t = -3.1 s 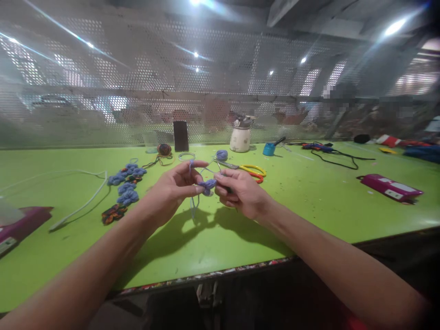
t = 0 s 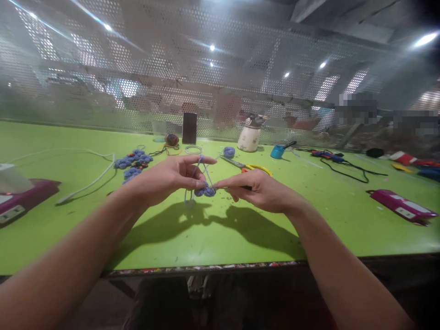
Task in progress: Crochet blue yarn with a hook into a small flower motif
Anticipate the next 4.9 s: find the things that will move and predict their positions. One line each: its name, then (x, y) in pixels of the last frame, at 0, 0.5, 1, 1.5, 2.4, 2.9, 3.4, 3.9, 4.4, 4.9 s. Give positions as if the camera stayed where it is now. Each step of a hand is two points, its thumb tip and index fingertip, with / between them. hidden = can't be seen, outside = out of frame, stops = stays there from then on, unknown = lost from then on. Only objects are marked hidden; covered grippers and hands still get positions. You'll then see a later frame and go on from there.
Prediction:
blue crocheted flower motif in progress: (206, 191) (203, 186) (204, 183) (210, 174) (203, 176) (202, 172) (201, 174) stops
green-handled crochet hook: (241, 187) (236, 188) (232, 187) (230, 191) (231, 182) (230, 181) (230, 183) (227, 185) (230, 184) (227, 188)
left hand: (207, 186)/(217, 162) (210, 182)/(211, 167) (210, 181)/(212, 165) (213, 169)/(201, 146) (206, 168)/(207, 152) (211, 175)/(210, 150) (209, 179)/(211, 152) (206, 183)/(213, 152) stops
right hand: (233, 191)/(211, 190) (229, 188)/(210, 186) (225, 188)/(209, 182) (216, 173)/(216, 173) (219, 182)/(214, 182) (218, 181)/(216, 184) (217, 181)/(217, 186) (215, 183)/(217, 188) (218, 183)/(218, 188) (215, 187)/(216, 192)

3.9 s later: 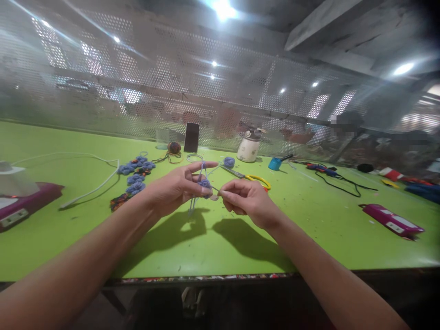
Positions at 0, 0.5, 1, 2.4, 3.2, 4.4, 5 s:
blue crocheted flower motif in progress: (204, 184) (202, 186) (203, 185) (207, 187) (208, 188) (205, 194) (205, 186)
green-handled crochet hook: (231, 195) (233, 195) (231, 198) (242, 194) (231, 192) (232, 191) (231, 179)
left hand: (211, 192)/(217, 163) (210, 193)/(218, 163) (210, 194)/(216, 164) (210, 194)/(224, 165) (218, 196)/(221, 166) (215, 188)/(220, 176) (213, 178)/(215, 163)
right hand: (220, 193)/(221, 198) (222, 193)/(221, 198) (219, 197)/(219, 201) (230, 197)/(229, 200) (220, 192)/(209, 181) (220, 188)/(218, 191) (210, 183)/(213, 190)

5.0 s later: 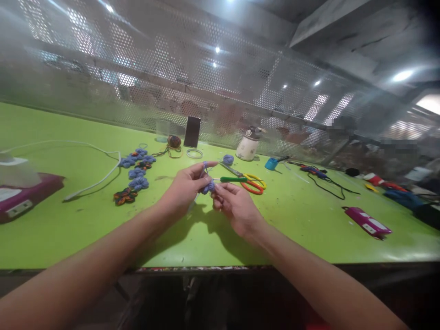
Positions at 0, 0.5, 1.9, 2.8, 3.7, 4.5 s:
blue crocheted flower motif in progress: (208, 185) (214, 187) (207, 185) (207, 174) (213, 187) (206, 188)
green-handled crochet hook: (233, 180) (240, 178) (231, 182) (229, 178) (231, 186) (226, 192)
left hand: (216, 178)/(218, 164) (218, 177)/(221, 159) (215, 177)/(216, 163) (210, 166)/(211, 155) (220, 189)/(217, 163) (204, 183)/(211, 169)
right hand: (214, 184)/(215, 190) (221, 185)/(219, 190) (224, 201)/(218, 207) (219, 179)/(208, 168) (223, 187)/(210, 179) (219, 191)/(208, 186)

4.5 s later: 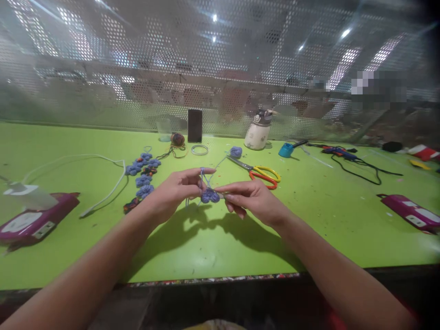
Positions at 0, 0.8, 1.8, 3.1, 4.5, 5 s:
green-handled crochet hook: (232, 198) (232, 196) (230, 197) (229, 211) (236, 195) (238, 196)
right hand: (223, 199)/(213, 192) (221, 198)/(210, 191) (222, 198)/(210, 191) (213, 195)/(217, 199) (225, 202)/(220, 199) (225, 199)/(220, 197)

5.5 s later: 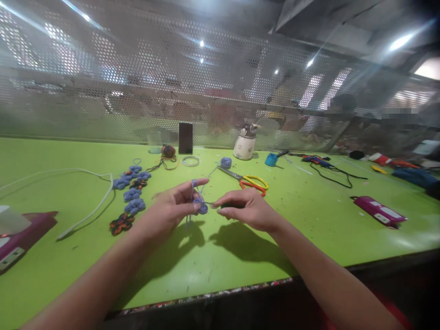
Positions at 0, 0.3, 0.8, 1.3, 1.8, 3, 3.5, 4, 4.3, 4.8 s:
green-handled crochet hook: (230, 206) (225, 204) (222, 205) (226, 204) (230, 207) (228, 216) (227, 209) (230, 206) stops
left hand: (206, 205)/(209, 182) (209, 206)/(211, 182) (208, 199)/(206, 174) (201, 200)/(204, 179) (195, 199)/(194, 188) (206, 208)/(196, 165) (206, 205)/(198, 172) (202, 204)/(203, 175) (206, 208)/(195, 169) (200, 205)/(194, 167)
right hand: (217, 213)/(213, 209) (213, 209)/(210, 207) (207, 202)/(210, 201) (212, 207)/(210, 205) (212, 215)/(211, 210) (212, 207)/(205, 200) (214, 204)/(208, 193) (216, 209)/(209, 205) (216, 207)/(209, 204) (219, 206)/(211, 204)

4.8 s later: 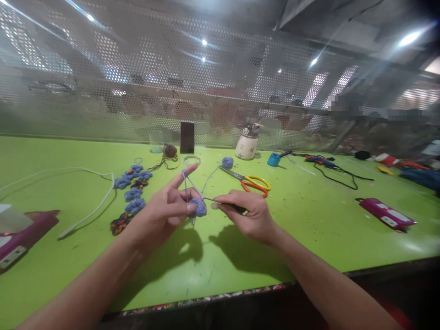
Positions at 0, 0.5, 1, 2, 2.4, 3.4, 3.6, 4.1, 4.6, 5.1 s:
blue crocheted flower motif in progress: (198, 207) (203, 213) (201, 208) (203, 218) (202, 212) (205, 216) (206, 220) (207, 210) stops
green-handled crochet hook: (232, 207) (229, 208) (228, 217) (228, 210) (228, 216) (231, 206) (232, 216) (232, 212) (231, 207) (233, 206)
left hand: (200, 207)/(195, 167) (208, 211)/(214, 188) (206, 208)/(211, 172) (206, 220)/(215, 182) (207, 215)/(216, 178) (210, 218)/(208, 179) (213, 222)/(197, 170) (211, 211)/(202, 168) (211, 207)/(194, 166) (209, 204)/(198, 172)
right hand: (220, 207)/(212, 205) (218, 211)/(212, 209) (212, 203)/(209, 203) (215, 206)/(211, 205) (212, 206)/(206, 197) (217, 204)/(210, 197) (213, 208)/(204, 198) (216, 200)/(208, 190) (217, 201)/(210, 191) (219, 204)/(209, 194)

